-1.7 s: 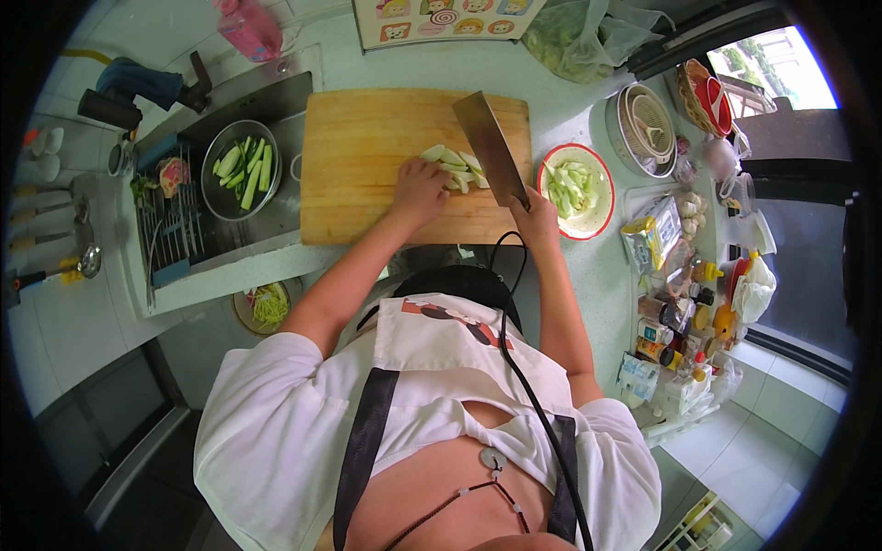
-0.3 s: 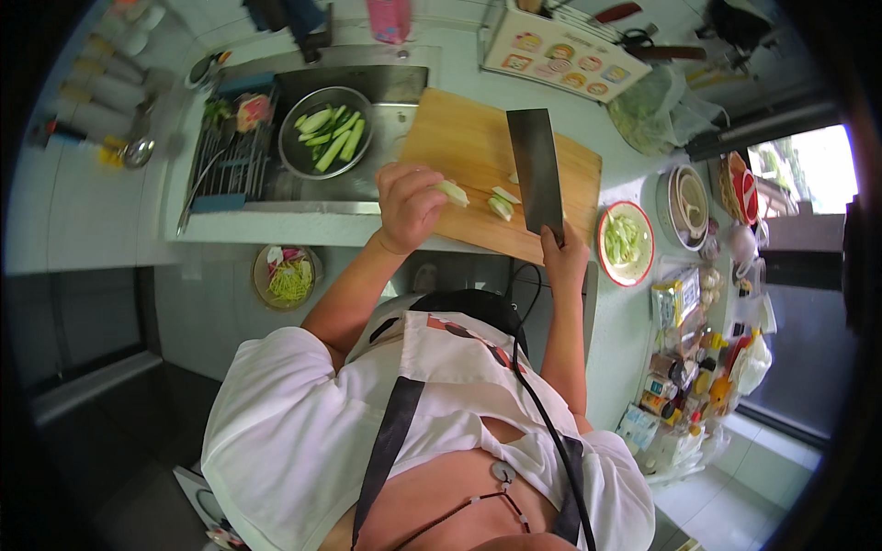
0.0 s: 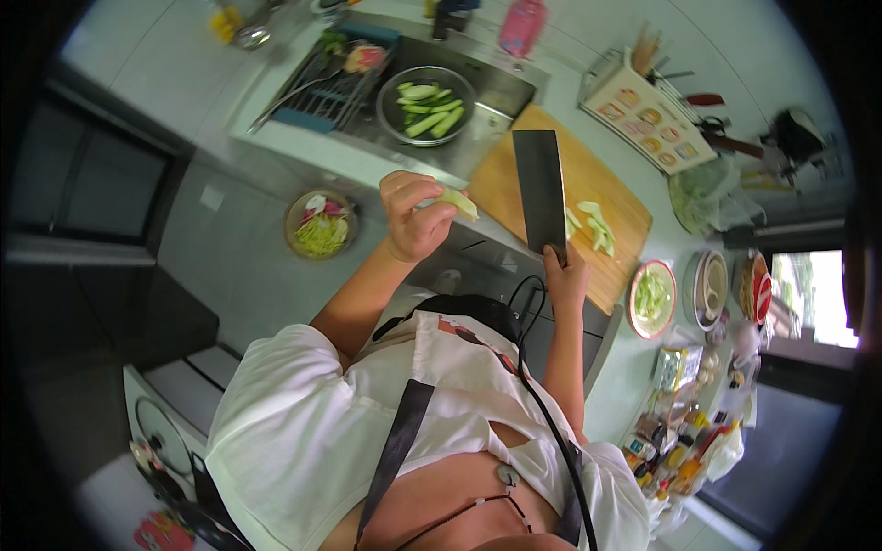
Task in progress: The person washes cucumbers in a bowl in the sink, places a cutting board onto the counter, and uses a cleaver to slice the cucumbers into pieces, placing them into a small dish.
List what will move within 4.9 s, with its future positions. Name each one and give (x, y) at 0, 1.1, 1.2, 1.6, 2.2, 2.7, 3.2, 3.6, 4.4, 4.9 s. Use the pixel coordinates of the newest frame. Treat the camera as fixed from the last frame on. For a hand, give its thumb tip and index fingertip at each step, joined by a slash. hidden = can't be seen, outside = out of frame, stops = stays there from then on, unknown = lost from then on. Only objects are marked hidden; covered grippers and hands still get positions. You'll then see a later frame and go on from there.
steel cleaver with wooden handle: (540, 193) (346, 187) (364, 189) (546, 252) (613, 278) (586, 235) (642, 296) (664, 339) (632, 262) (562, 200)
pale cucumber scrap: (458, 202) (269, 198) hidden hidden hidden hidden hidden hidden hidden hidden
pile of cucumber slices: (591, 227) (591, 227) (591, 227) (591, 227) (591, 227) (597, 228) (653, 287) (652, 300) stops
left hand: (459, 196)/(450, 205) (277, 200)/(273, 192) (295, 185)/(294, 179) (431, 205)/(435, 194) (582, 238)/(584, 200) (600, 238)/(605, 215) (654, 298)/(665, 282) (664, 300)/(669, 285) (577, 215)/(580, 216) (408, 138)/(409, 137)
right hand: (547, 249)/(552, 248) (373, 235)/(384, 236) (383, 242)/(395, 244) (529, 296)/(528, 299) (600, 304)/(598, 305) (575, 266)/(575, 265) (625, 319)/(623, 317) (647, 359)/(643, 361) (622, 298)/(620, 299) (569, 229)/(560, 235)

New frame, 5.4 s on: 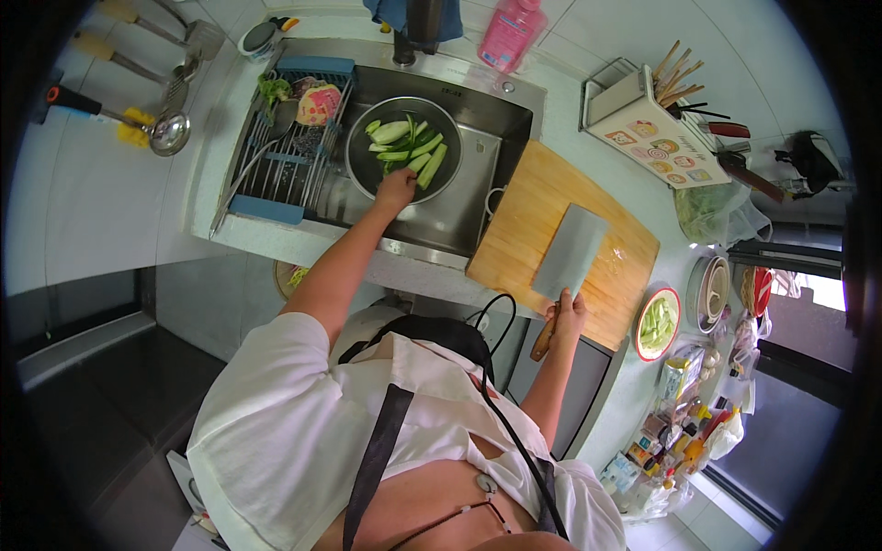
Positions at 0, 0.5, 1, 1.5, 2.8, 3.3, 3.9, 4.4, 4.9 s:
steel cleaver with wooden handle: (571, 253) (567, 278) (581, 262) (579, 263) (576, 287) (549, 259) (561, 269) (553, 251) (567, 261)
peeled cucumber section: (431, 165) (433, 158) (423, 152) (411, 169) (562, 278) (560, 281) (560, 284) (558, 281) (565, 278)
left hand: (414, 180)/(413, 174) (434, 175)/(425, 157) (420, 148)/(433, 154) (404, 175)/(394, 168) (538, 279)/(553, 271) (541, 282)/(552, 276) (541, 286)/(550, 280) (533, 278)/(545, 270) (539, 281)/(550, 273)
right hand: (567, 288)/(561, 293) (563, 313)/(557, 320) (576, 298)/(570, 303) (573, 298)/(569, 302) (596, 316)/(596, 306) (575, 293)/(577, 288) (583, 307)/(588, 308) (571, 290)/(575, 287) (587, 300)/(590, 298)

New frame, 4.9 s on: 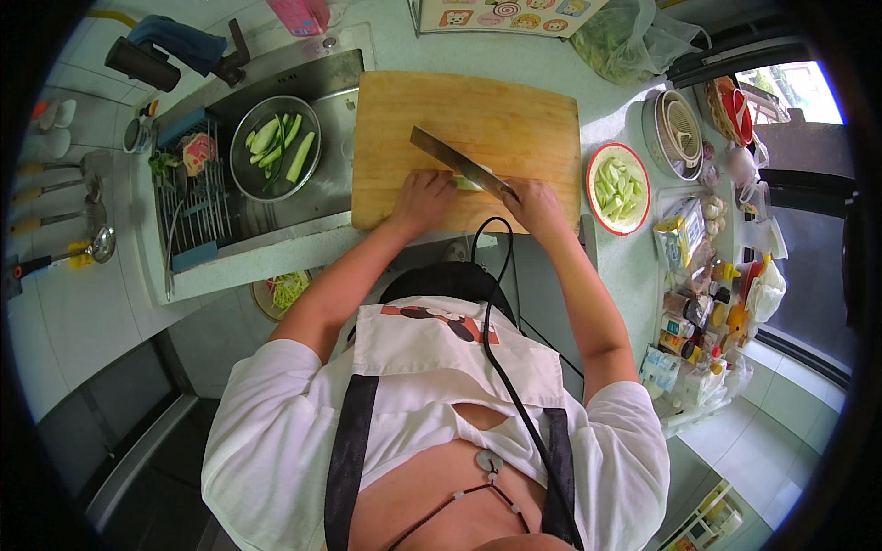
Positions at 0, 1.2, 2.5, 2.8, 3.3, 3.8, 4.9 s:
steel cleaver with wooden handle: (462, 164) (445, 169) (446, 157) (454, 153) (454, 165) (459, 154) (499, 144)
peeled cucumber section: (458, 182) (454, 186) (463, 175) (468, 172) stops
left hand: (447, 198)/(453, 184) (440, 204)/(448, 193) (443, 191)/(451, 177) (447, 189)/(459, 176) (448, 199)/(454, 189) (456, 179)/(455, 171) (449, 168)/(453, 158)
right hand: (504, 194)/(511, 190) (483, 199)/(493, 196) (482, 190)/(492, 186) (495, 188)/(502, 187) (490, 200)/(498, 196) (495, 187)/(504, 187) (513, 180)/(512, 180)

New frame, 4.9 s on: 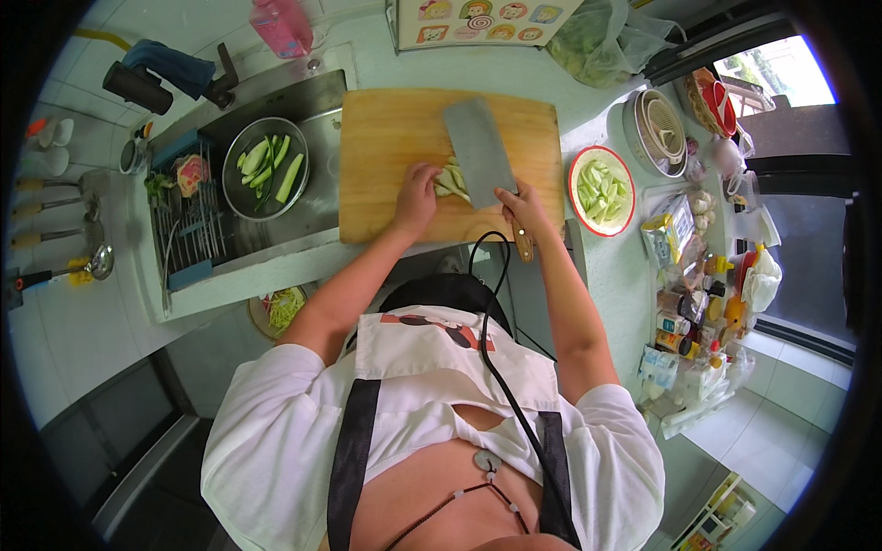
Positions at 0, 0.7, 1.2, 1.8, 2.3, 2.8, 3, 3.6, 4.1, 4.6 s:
steel cleaver with wooden handle: (481, 154) (465, 151) (570, 155) (637, 203) (506, 154) (424, 151) (434, 160) (427, 151) (456, 144) (472, 149)
peeled cucumber section: (452, 180) (455, 155) (563, 149) (602, 190) stops
peeled cucumber section: (289, 178) (289, 178) (289, 178) (289, 178) (289, 178) (289, 178) (303, 170) (280, 174) (262, 167) (390, 165)
left hand: (433, 181)/(436, 172) (478, 170)/(462, 151) (575, 170)/(575, 152) (593, 174)/(597, 170) (408, 168)/(411, 162) (295, 186)/(290, 178) (316, 180)/(306, 181) (298, 161)/(301, 164) (272, 168)/(272, 162) (389, 176)/(395, 155)
right hand: (496, 189)/(496, 189) (481, 192)/(482, 194) (567, 197)/(564, 196) (625, 234)/(622, 235) (516, 193)/(517, 198) (436, 191)/(438, 197) (442, 203)/(443, 206) (439, 195)/(439, 199) (467, 185)/(469, 190) (488, 190)/(489, 195)

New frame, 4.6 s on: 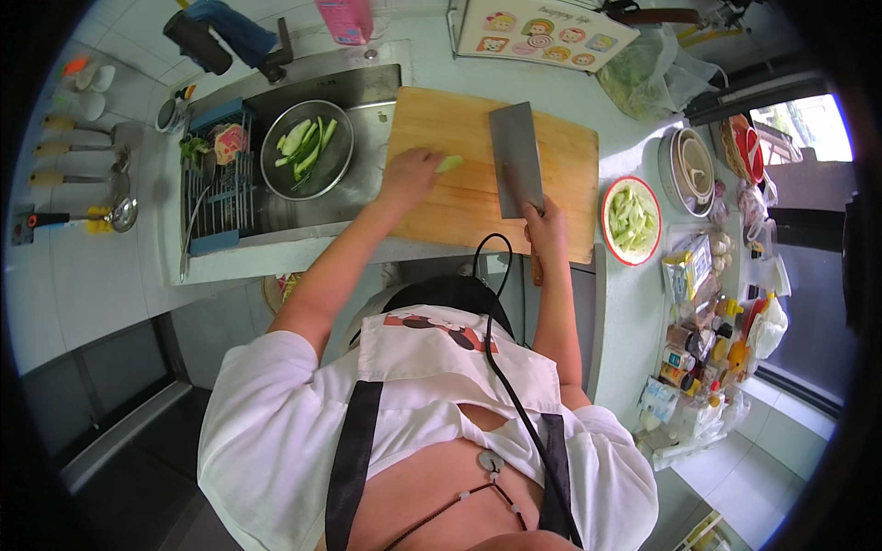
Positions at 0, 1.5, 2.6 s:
steel cleaver with wooden handle: (517, 163) (488, 183) (496, 168)
peeled cucumber section: (440, 165) (481, 198) (489, 188)
left hand: (432, 176)/(441, 157) (473, 213)/(480, 205) (477, 198)/(490, 187)

